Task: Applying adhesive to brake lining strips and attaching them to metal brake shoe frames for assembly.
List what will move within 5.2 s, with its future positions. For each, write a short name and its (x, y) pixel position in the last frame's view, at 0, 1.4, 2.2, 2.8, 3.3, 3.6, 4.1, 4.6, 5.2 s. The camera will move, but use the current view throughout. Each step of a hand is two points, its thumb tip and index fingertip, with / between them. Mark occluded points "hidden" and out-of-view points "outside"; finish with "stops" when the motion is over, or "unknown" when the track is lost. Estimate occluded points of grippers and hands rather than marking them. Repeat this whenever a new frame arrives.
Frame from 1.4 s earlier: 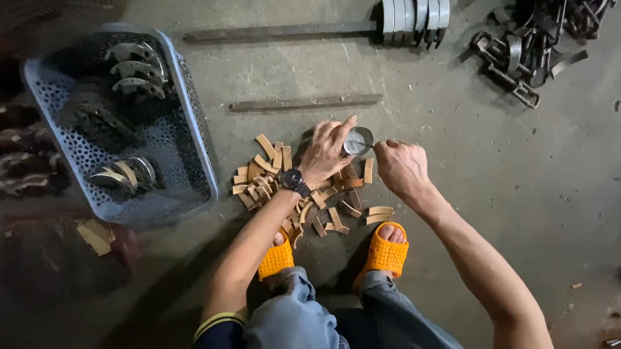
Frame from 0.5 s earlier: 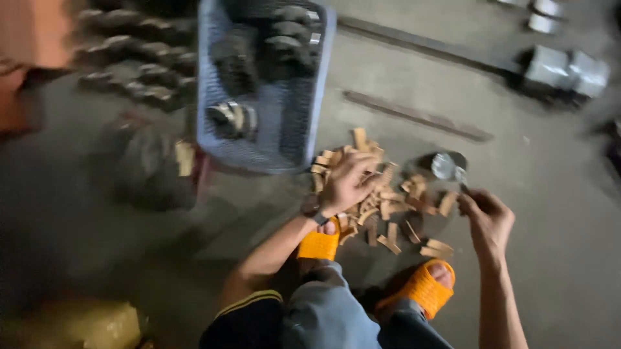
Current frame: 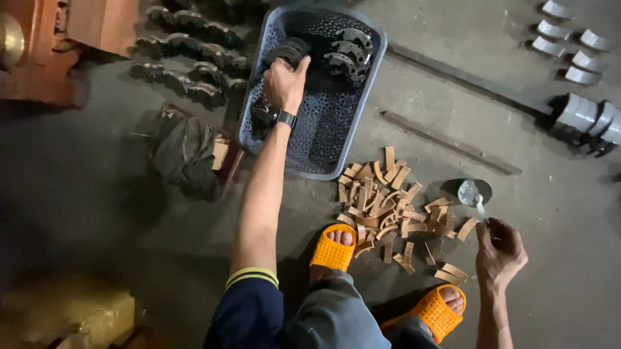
small metal adhesive spatula: (481, 210) (508, 265) (502, 270) (510, 265) (515, 273) (486, 265) (490, 269) (499, 264) (534, 261)
curved metal brake shoe: (283, 62) (508, 247) (509, 254) (497, 268) (501, 247) (504, 246) (504, 245) (505, 255) (497, 259)
left hand: (308, 58)/(292, 75) (485, 280)/(478, 260) (483, 279)/(479, 263) (459, 281)/(469, 266) (470, 277)/(479, 260) (482, 275)/(480, 260) (483, 273)/(477, 258) (475, 275)/(477, 262) (462, 280)/(473, 265)
right hand: (483, 224)/(491, 220) (523, 279)/(517, 281) (519, 285)/(514, 286) (526, 281)/(518, 282) (527, 287)/(521, 285) (500, 277)/(492, 278) (505, 282)/(502, 282) (513, 275)/(508, 278) (543, 272)/(530, 270)

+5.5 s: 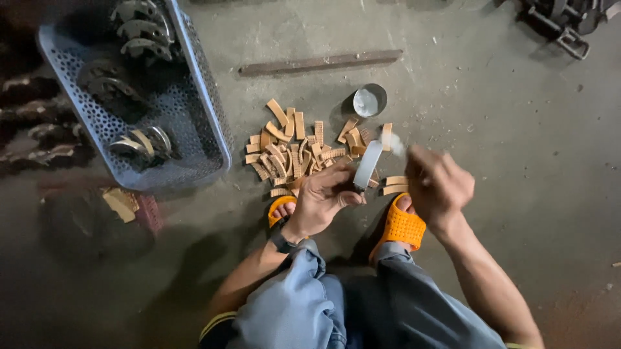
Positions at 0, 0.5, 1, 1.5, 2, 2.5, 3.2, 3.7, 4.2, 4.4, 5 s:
small metal adhesive spatula: (398, 147) (429, 131) (417, 131) (382, 137) (361, 147) (393, 144) (366, 179) (359, 201) (373, 182) (378, 179) (373, 184)
curved metal brake shoe: (367, 165) outside outside outside stops
curved metal brake shoe: hidden hidden hidden hidden (95, 88) (224, 181) (333, 181) (339, 181) (351, 193) (354, 197) (353, 174)
left hand: (370, 202)/(369, 188) outside/(372, 5) outside (182, 101)/(183, 99) (120, 79)/(124, 100) (255, 180)/(261, 192) (344, 213)/(334, 203) (343, 212)/(338, 200) (348, 220)/(347, 204) (346, 221)/(349, 206) (354, 209)/(357, 198)
right hand: (418, 152)/(407, 153) (430, 149)/(424, 154) (421, 149)/(416, 152) (390, 155)/(387, 149) (369, 167)/(370, 157) (403, 157)/(403, 158) (381, 184)/(380, 189) (376, 209)/(379, 207) (390, 187)/(392, 191) (396, 187)/(398, 196) (391, 181)/(382, 183)

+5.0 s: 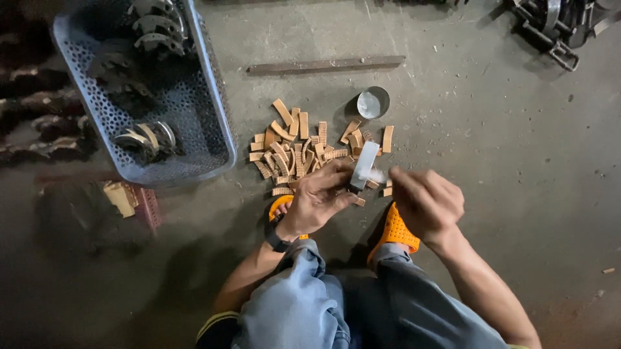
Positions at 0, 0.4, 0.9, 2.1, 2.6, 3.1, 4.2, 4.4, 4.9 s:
small metal adhesive spatula: (380, 177) (430, 125) (420, 127) (370, 149) (398, 142) (391, 180) (400, 169) (403, 166) (409, 165)
curved metal brake shoe: (364, 165) (360, 20) outside outside stops
curved metal brake shoe: hidden hidden hidden (89, 67) (248, 134) (386, 161) (384, 166) (385, 172) (390, 180)
left hand: (363, 199)/(365, 190) (357, 52)/(355, 48) outside (113, 58)/(120, 68) (271, 157)/(274, 168) (384, 198)/(376, 186) (376, 194)/(374, 182) (374, 198)/(373, 186) (375, 207)/(375, 196)
right hand: (398, 175)/(389, 177) (430, 140)/(424, 144) (422, 143)/(416, 146) (377, 163)/(376, 158) (409, 149)/(406, 157) (408, 183)/(406, 189) (418, 178)/(417, 180) (420, 175)/(416, 179) (423, 173)/(426, 187)

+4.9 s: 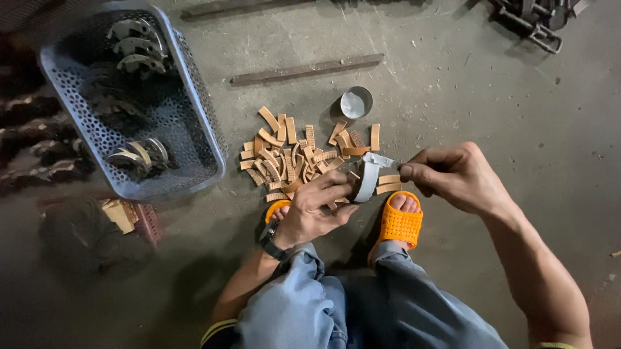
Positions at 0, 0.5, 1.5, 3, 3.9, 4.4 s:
small metal adhesive spatula: (388, 163) (414, 110) (384, 136) (382, 135) (365, 186) (367, 175)
curved metal brake shoe: (368, 179) (355, 142) outside stops
curved metal brake shoe: hidden hidden hidden (283, 162) (337, 164) (341, 166)
left hand: (358, 206)/(357, 196) (360, 176)/(360, 168) (333, 12)/(324, 18) (310, 186)/(308, 193) (350, 195)/(339, 189) (351, 196)/(345, 185)
right hand: (403, 170)/(407, 183) (425, 121)/(418, 123) (391, 152)/(384, 156) (400, 140)/(391, 148) (380, 192)/(383, 194) (381, 179)/(382, 183)

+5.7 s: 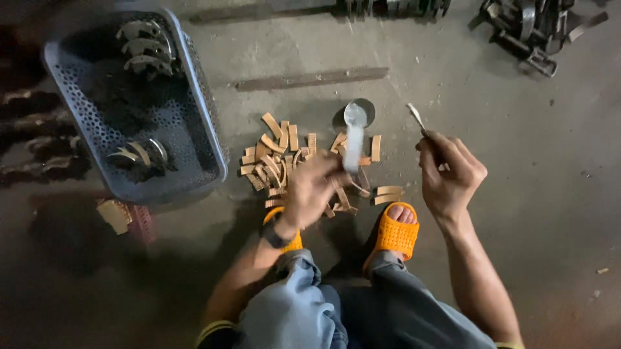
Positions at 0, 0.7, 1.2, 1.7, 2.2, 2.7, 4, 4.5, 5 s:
small metal adhesive spatula: (418, 120) (395, 148) (376, 147) (354, 154) (385, 154) (398, 205) (398, 202) (405, 196) (385, 206)
curved metal brake shoe: (353, 148) outside stops
curved metal brake shoe: hidden hidden hidden (107, 97) (209, 158) (378, 186) (378, 199) (383, 209) (373, 184)
left hand: (348, 175)/(351, 172) (339, 12)/(332, 2) (257, 109)/(249, 100) (134, 87)/(127, 107) (225, 185)/(226, 175) (384, 222)/(375, 202) (372, 223)/(370, 206) (366, 230)/(369, 217) (373, 214)/(367, 194)
right hand: (426, 138)/(425, 136) (399, 166)/(395, 166) (384, 166)/(380, 163) (362, 170)/(362, 162) (397, 162)/(398, 158) (412, 214)/(407, 220) (411, 208)/(410, 212) (411, 201)/(420, 216) (400, 212)/(395, 215)

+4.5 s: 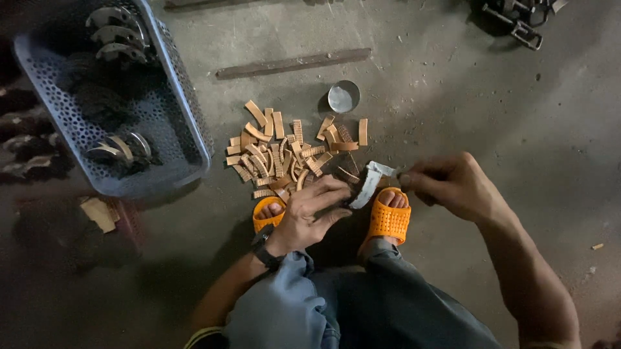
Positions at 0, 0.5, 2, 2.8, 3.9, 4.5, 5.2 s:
small metal adhesive spatula: (389, 172) (370, 184) (415, 152) (390, 126) (349, 117) (333, 105) (337, 113)
curved metal brake shoe: (368, 186) (356, 161) (355, 154) outside hidden hidden outside
left hand: (351, 209)/(353, 195) (358, 192)/(351, 173) (355, 191)/(353, 175) outside (341, 124)/(338, 89) (317, 114)/(299, 78) (81, 123)/(75, 123)
right hand: (396, 176)/(406, 192) (385, 188)/(381, 192) (418, 157)/(415, 163) (392, 142)/(387, 142) (361, 122)/(362, 125) (344, 113)/(342, 109) (346, 118)/(347, 116)

